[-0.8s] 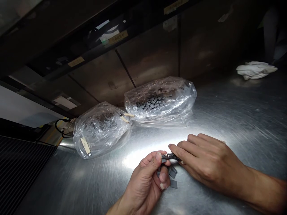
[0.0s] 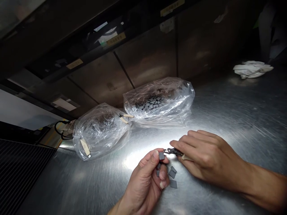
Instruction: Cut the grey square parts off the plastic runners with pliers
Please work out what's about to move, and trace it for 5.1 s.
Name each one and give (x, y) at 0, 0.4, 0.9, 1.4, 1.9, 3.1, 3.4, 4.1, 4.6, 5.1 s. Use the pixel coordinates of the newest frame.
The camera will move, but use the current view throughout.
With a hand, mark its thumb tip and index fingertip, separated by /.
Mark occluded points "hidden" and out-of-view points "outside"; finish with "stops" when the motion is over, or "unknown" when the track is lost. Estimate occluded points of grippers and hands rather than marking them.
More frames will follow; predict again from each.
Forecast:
cutting pliers with cream handles: (177, 153) (175, 155) (175, 155) (175, 155) (174, 158) (173, 157) (180, 167) (186, 156) (183, 159) (181, 153)
handful of grey square parts: (158, 170) (158, 170) (157, 170) (157, 170) (158, 170) (158, 170) (148, 158) (157, 172) (161, 180) (160, 174)
grey square part: (161, 156) (162, 157) (162, 156) (162, 156) (161, 156) (161, 156) (149, 146) hidden hidden hidden
grey square part: (174, 170) (174, 170) (174, 170) (174, 170) (174, 170) (174, 170) (172, 167) (168, 160) (167, 161) (165, 157)
left hand: (159, 151)/(164, 152) (160, 151)/(164, 151) (161, 152)/(164, 151) (161, 152)/(165, 152) (160, 152)/(164, 152) (160, 152)/(163, 153) (149, 145)/(151, 143) (159, 151)/(167, 157) (167, 160)/(172, 163) (166, 156)/(167, 159)
right hand: (177, 150)/(172, 148) (180, 148)/(173, 150) (181, 148)/(174, 149) (182, 149)/(173, 149) (177, 153)/(172, 153) (179, 153)/(172, 152) (179, 168)/(169, 168) (172, 163)/(166, 157) (170, 162)/(163, 158) (182, 150)/(171, 149)

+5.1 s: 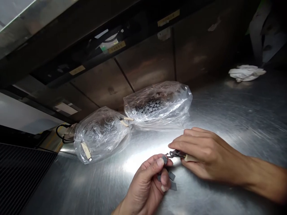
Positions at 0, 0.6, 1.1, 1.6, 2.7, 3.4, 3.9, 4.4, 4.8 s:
cutting pliers with cream handles: (179, 155) (177, 156) (178, 157) (178, 158) (177, 156) (175, 157) (192, 164) (184, 144) (182, 152)
handful of grey square parts: (160, 176) (160, 176) (160, 176) (160, 176) (159, 175) (159, 175) (153, 169) (162, 184) (159, 184)
grey square part: hidden hidden hidden hidden hidden hidden hidden (174, 156) (169, 166)
left hand: (165, 159)/(166, 161) (164, 158)/(169, 168) (165, 158)/(169, 169) (165, 159)/(169, 168) (163, 157)/(162, 152) (166, 156)/(170, 157) (155, 158)/(159, 149) (168, 159)/(174, 165) (167, 161)/(170, 162)
right hand: (181, 152)/(170, 151) (178, 154)/(171, 152) (179, 155)/(172, 154) (179, 156)/(172, 154) (179, 154)/(176, 156) (181, 152)/(180, 158) (198, 172)/(186, 168) (170, 153)/(173, 152) (170, 156)/(172, 159)

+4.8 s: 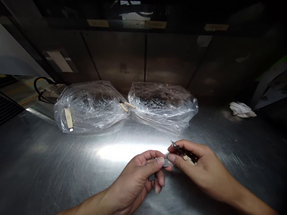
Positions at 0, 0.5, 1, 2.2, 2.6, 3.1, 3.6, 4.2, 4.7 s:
cutting pliers with cream handles: (183, 154) (176, 158) (172, 157) (171, 157) (170, 157) (170, 157) (169, 157) (168, 159) (169, 160)
handful of grey square parts: (152, 176) (152, 169) stops
grey square part: (165, 162) (161, 156) stops
left hand: (167, 158)/(166, 160) (162, 151)/(165, 153) (161, 150)/(165, 153) (161, 150)/(165, 154) (161, 150)/(165, 155) (161, 151)/(163, 155) (161, 151)/(162, 154) (161, 149)/(161, 151) (161, 150)/(161, 152)
right hand: (170, 153)/(169, 157) (180, 155)/(172, 154) (179, 152)/(173, 153) (179, 153)/(171, 150) (173, 154)/(167, 151) (176, 153)/(169, 151) (178, 155)/(168, 151) (172, 156)/(168, 156) (176, 156)/(168, 155)

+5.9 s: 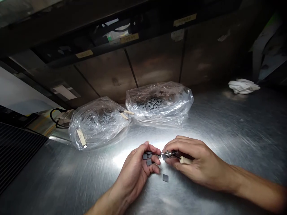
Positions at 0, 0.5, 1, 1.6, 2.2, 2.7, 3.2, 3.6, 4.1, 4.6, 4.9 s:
cutting pliers with cream handles: (178, 157) (180, 156) (180, 157) (180, 161) (175, 151) (174, 152) (173, 154) (176, 151) stops
handful of grey square parts: (148, 158) (157, 170) (158, 170) (158, 171) (157, 169) (157, 170) (157, 171) (158, 170) (157, 168) stops
left hand: (150, 143)/(157, 150) (162, 152)/(166, 159) (166, 153)/(168, 158) (165, 155)/(168, 158) (162, 150)/(167, 155) (164, 151)/(167, 158) (164, 154)/(164, 160) (164, 152)/(166, 157) (163, 150)/(166, 153) (164, 150)/(166, 155) (165, 150)/(167, 156)
right hand: (168, 160)/(163, 156) (168, 157)/(161, 152) (168, 158)/(162, 152) (171, 158)/(164, 148) (175, 149)/(170, 148) (174, 149)/(171, 149) (175, 150)/(170, 151) (176, 149)/(172, 150) (177, 147)/(173, 148) (179, 145)/(173, 146) (181, 144)/(174, 146)

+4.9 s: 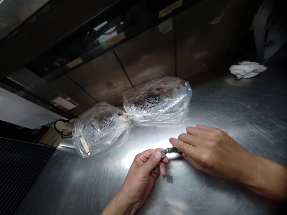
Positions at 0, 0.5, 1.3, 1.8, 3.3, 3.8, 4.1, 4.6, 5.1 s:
left hand: (164, 152)/(168, 156) (163, 152)/(166, 159) (164, 150)/(166, 160) (163, 151)/(167, 155) (159, 149)/(162, 151) (159, 150)/(159, 157) (161, 151)/(165, 154) (159, 149)/(163, 154) (159, 151)/(161, 157)
right hand: (181, 143)/(175, 146) (179, 145)/(173, 146) (180, 148)/(174, 151) (179, 145)/(176, 148) (174, 149)/(169, 145) (174, 147)/(170, 144) (174, 147)/(170, 144) (176, 147)/(172, 146) (178, 147)/(172, 147)

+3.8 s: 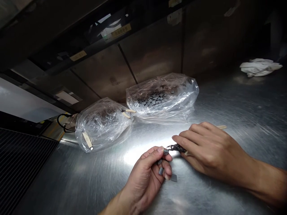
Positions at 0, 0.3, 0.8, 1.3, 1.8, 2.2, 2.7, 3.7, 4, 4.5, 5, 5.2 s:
cutting pliers with cream handles: (178, 148) (178, 147) (177, 149) (177, 150) (177, 150) (180, 147) (178, 176) (184, 148) (183, 152) (181, 153) stops
handful of grey square parts: (161, 168) (161, 170) (160, 171) (161, 170) (162, 169) (162, 169) (152, 155) (160, 168) stops
grey square part: (174, 178) (174, 178) (174, 178) (174, 178) (174, 178) (174, 178) (171, 167) (165, 148) (166, 150) stops
left hand: (165, 147)/(164, 154) (166, 148)/(170, 152) (163, 146)/(168, 151) (164, 149)/(166, 154) (165, 147)/(167, 154) (163, 148)/(168, 152) (151, 141)/(157, 144) (167, 151)/(165, 143) (168, 153)/(164, 144) (169, 153)/(165, 145) stops
right hand: (180, 145)/(175, 142) (180, 145)/(176, 142) (182, 145)/(177, 144) (184, 145)/(178, 145) (185, 145)/(179, 147) (184, 145)/(176, 143) (181, 172)/(170, 175) (186, 146)/(175, 145) (185, 149)/(176, 150) (185, 152)/(181, 157) (184, 152)/(183, 159) (182, 152)/(185, 161)

